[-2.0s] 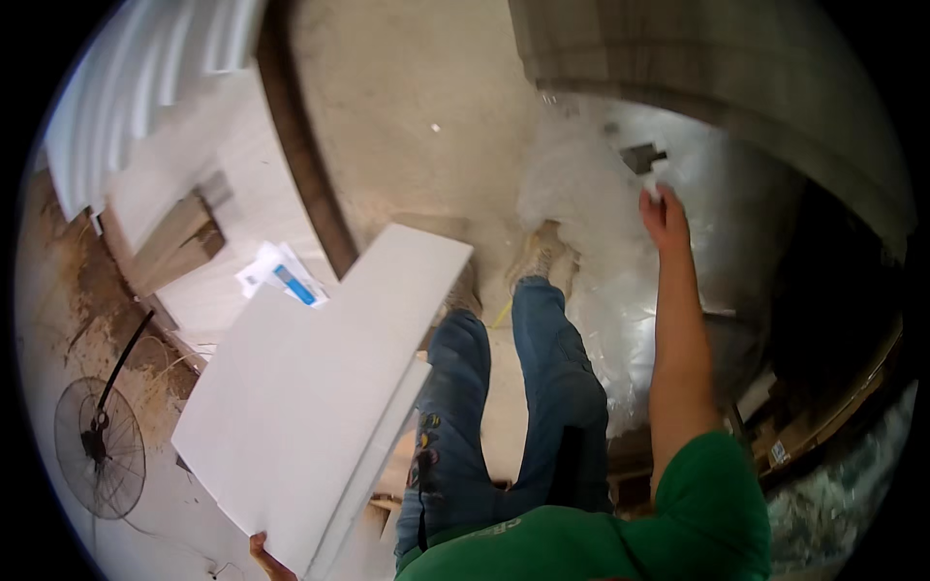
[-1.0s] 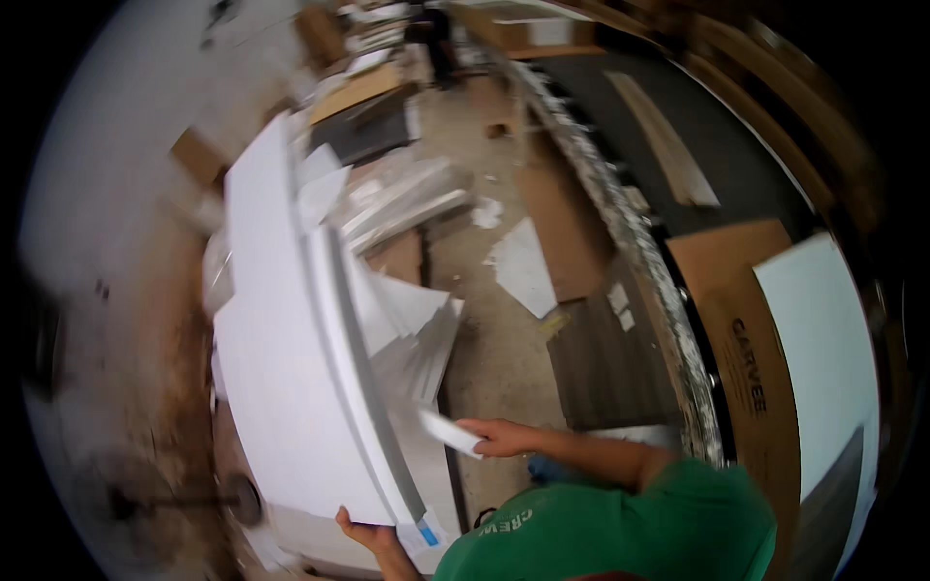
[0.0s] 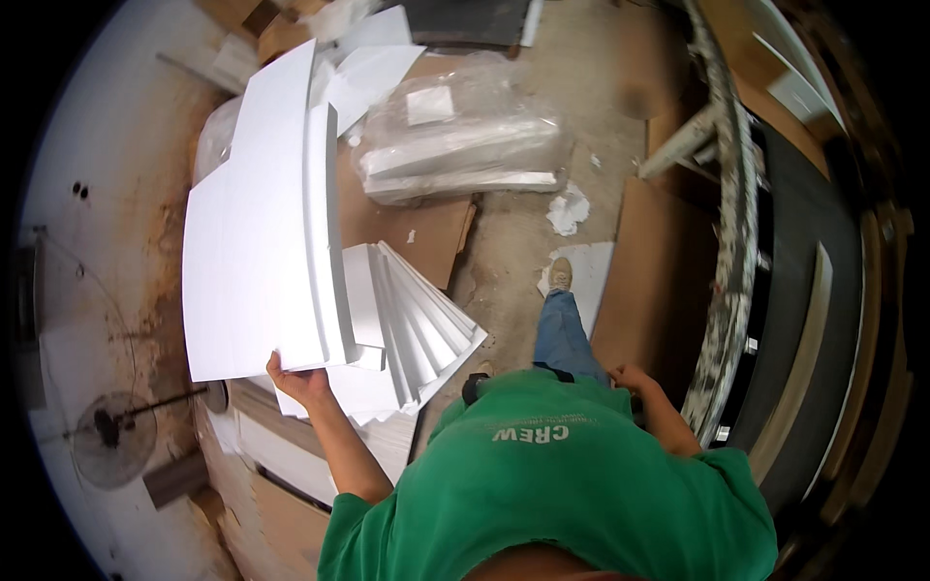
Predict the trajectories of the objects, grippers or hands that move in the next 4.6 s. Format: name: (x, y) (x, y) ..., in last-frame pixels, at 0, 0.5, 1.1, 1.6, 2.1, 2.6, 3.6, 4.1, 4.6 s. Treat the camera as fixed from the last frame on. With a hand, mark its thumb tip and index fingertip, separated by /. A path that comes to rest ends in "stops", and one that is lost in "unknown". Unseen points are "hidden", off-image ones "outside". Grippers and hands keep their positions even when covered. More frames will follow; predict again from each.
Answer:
wide white foam sheet: (247, 269) (304, 225) (368, 154) (412, 151) (403, 132) (399, 138) outside outside outside
long narrow white foam sheet: (291, 203) (326, 185) (387, 134) (428, 140) (427, 121) (406, 123) outside outside outside
short thin white foam strip: (363, 356) (419, 302) (454, 198) (500, 162) (488, 159) (487, 163) (486, 31) outside outside
long thick white foam strip: hidden hidden (467, 145) (483, 166) (476, 161) (477, 167) outside (759, 37) (759, 43)
left hand: (277, 355)/(284, 336) (327, 295)/(330, 286) (375, 182)/(382, 189) (422, 149)/(427, 167) (410, 138)/(414, 152) (410, 143)/(415, 160) (427, 5)/(431, 6) outside outside
right hand: (611, 371)/(614, 371) (600, 146)/(599, 147) (530, 155)/(522, 141) (553, 158)/(554, 152) (552, 156)/(552, 155) (539, 157)/(546, 159) (762, 17)/(774, 17) (778, 81)/(795, 82) (768, 63)/(781, 64)

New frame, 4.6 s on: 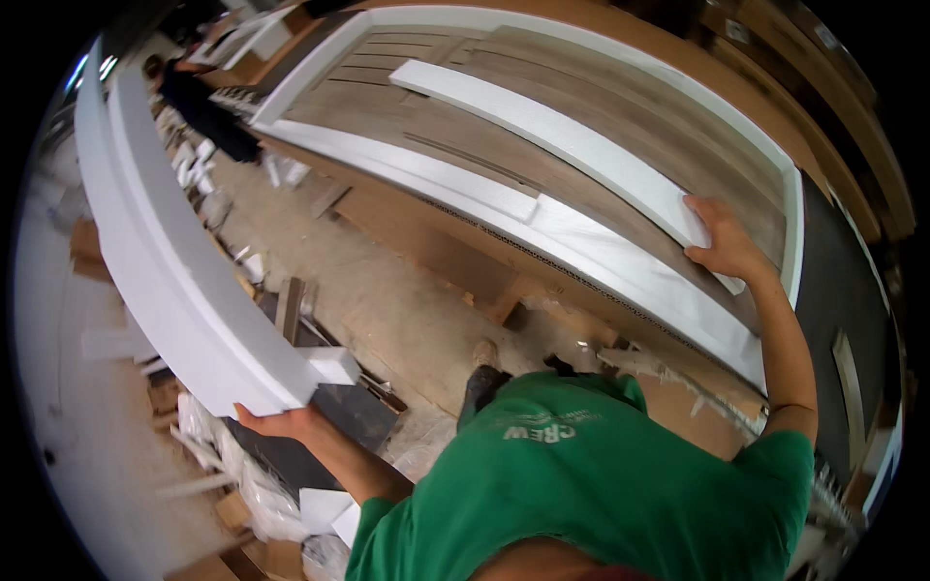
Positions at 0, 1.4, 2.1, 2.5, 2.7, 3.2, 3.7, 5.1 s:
wide white foam sheet: (182, 276) (189, 182) (199, 152) (186, 150) (182, 139) (272, 40) (275, 90) (360, 10)
long narrow white foam sheet: (138, 247) (172, 148) (191, 109) (176, 107) (172, 97) outside (312, 56) outside
short thin white foam strip: (327, 365) (270, 309) (274, 297) (272, 286) (275, 269) (325, 203) (382, 210) (363, 143)
long thick white foam strip: (574, 141) (618, 160) (618, 160) (627, 165) (609, 241) (633, 282) (561, 239) (560, 215)
left hand: (235, 403)/(231, 366) (192, 296)/(199, 276) (196, 280)/(201, 257) (194, 281)/(201, 255) (195, 266)/(205, 244) (243, 182)/(258, 162) (254, 175)/(273, 152) (320, 57)/(351, 51)
right hand: (692, 250)/(689, 200) (526, 211)/(512, 202) (561, 249)/(547, 234) (642, 195)/(641, 151) (649, 276)/(649, 219) (649, 311)/(657, 277) (684, 293)/(688, 275) (469, 20)/(480, 30)

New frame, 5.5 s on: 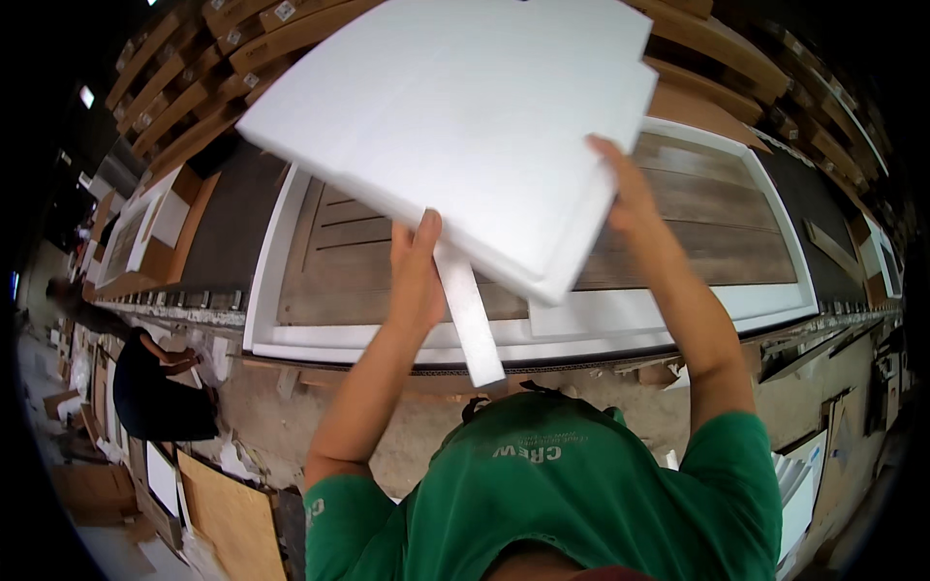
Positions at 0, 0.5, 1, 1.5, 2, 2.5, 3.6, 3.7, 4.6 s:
wide white foam sheet: (436, 123) (694, 119) (688, 134) (693, 131) (698, 122) (673, 121) (491, 79) (499, 81) (413, 150)
long narrow white foam sheet: (552, 109) (755, 173) (747, 194) (747, 195) (759, 197) (745, 189) (584, 121) (592, 124) (552, 153)
short thin white foam strip: (462, 298) (462, 229) (514, 225) (497, 228) (516, 235) (553, 278) stops
left hand: (419, 207)/(423, 192) (469, 223)/(455, 212) (527, 212)/(500, 205) (502, 153)/(498, 157) (518, 151)/(512, 158) (454, 144)/(450, 129) (294, 216)/(292, 199) (291, 214)/(289, 199) (274, 173)/(299, 177)
right hand: (598, 139)/(588, 138) (781, 214)/(767, 207) (779, 234)/(767, 229) (782, 236)/(771, 233) (789, 233)/(777, 234) (780, 227)/(765, 222) (650, 147)/(634, 147) (656, 148)/(639, 147) (625, 187)/(619, 185)

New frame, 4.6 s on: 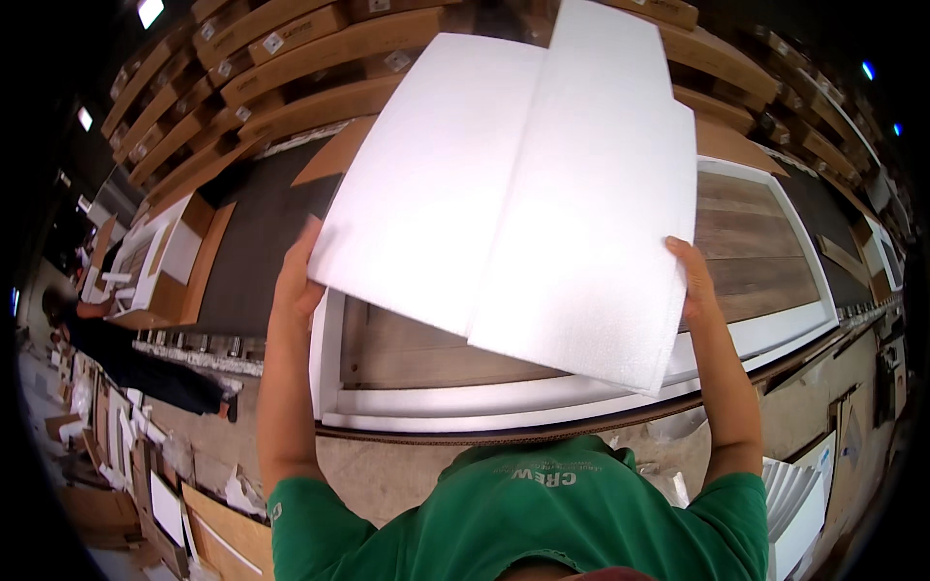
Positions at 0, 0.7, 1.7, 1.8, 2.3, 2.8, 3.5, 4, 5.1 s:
wide white foam sheet: (465, 203) (437, 209) (435, 275) (438, 278) (436, 286) (453, 289) (435, 287) (464, 285) (485, 285)
long narrow white foam sheet: (596, 203) (545, 184) (729, 252) stops
short thin white foam strip: (598, 327) (598, 327) (598, 327) (598, 327) (604, 267) (613, 261) (610, 269) (622, 260) (618, 252)
left hand: (307, 223)/(331, 226) (358, 298)/(359, 284) (276, 342)/(277, 327) (282, 344)/(284, 329) (285, 343)/(286, 330) (303, 345)/(304, 328) (286, 342)/(284, 322) (321, 338)/(316, 316) (379, 336)/(392, 310)
right hand: (670, 239)/(658, 232) (579, 244)/(628, 187) (764, 280)/(761, 283) (759, 283)/(767, 283) (607, 300)/(624, 274) (616, 289)/(620, 275) (612, 288)/(625, 281) (631, 283)/(632, 267) (626, 270)/(634, 259)

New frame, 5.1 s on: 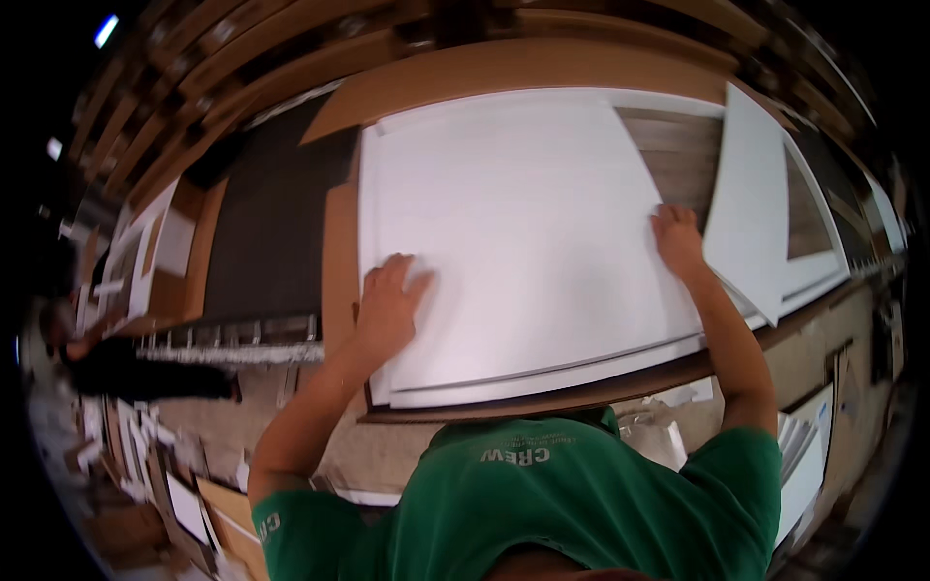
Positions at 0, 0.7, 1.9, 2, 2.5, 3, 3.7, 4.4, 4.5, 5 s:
wide white foam sheet: (523, 240) (564, 236) (598, 199) stops
long narrow white foam sheet: (751, 196) (749, 220) (693, 139) (687, 140) (700, 111) stops
left hand: (416, 302)/(428, 273) (498, 306)/(494, 253) (613, 237)/(602, 208) (661, 213)/(650, 183) (689, 186)/(672, 154) (778, 201)/(780, 185) (849, 275)/(843, 261) (863, 375)/(861, 372) (862, 375)/(860, 373) (859, 363)/(858, 362)
right hand: (657, 221)/(663, 211) (781, 221)/(794, 219) (727, 164)/(727, 186) (745, 167)/(748, 186) (788, 198)/(787, 184) (852, 368)/(848, 363) (825, 459)/(822, 456) (866, 386)/(868, 383) (866, 384)/(867, 382) (865, 370)/(864, 369)

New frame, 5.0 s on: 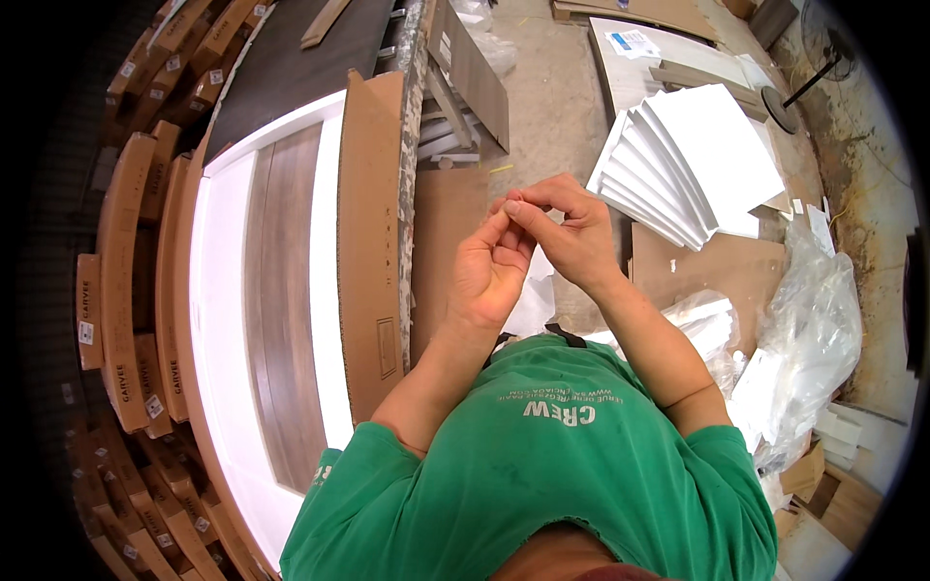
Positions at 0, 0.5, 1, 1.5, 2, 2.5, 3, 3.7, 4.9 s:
left hand: (500, 211)/(502, 202) (508, 213)/(509, 203) (484, 244)/(474, 225) (458, 359)/(458, 351) (461, 261)/(463, 250) (466, 190)/(468, 187) (500, 2)/(499, 4) outside (589, 37)/(589, 37)
right hand: (517, 210)/(517, 201) (543, 175)/(530, 193) (629, 232)/(622, 235) (652, 299)/(651, 292) (621, 214)/(617, 215) (645, 226)/(652, 234) (620, 155)/(616, 166) (625, 97)/(630, 104) (664, 91)/(682, 94)

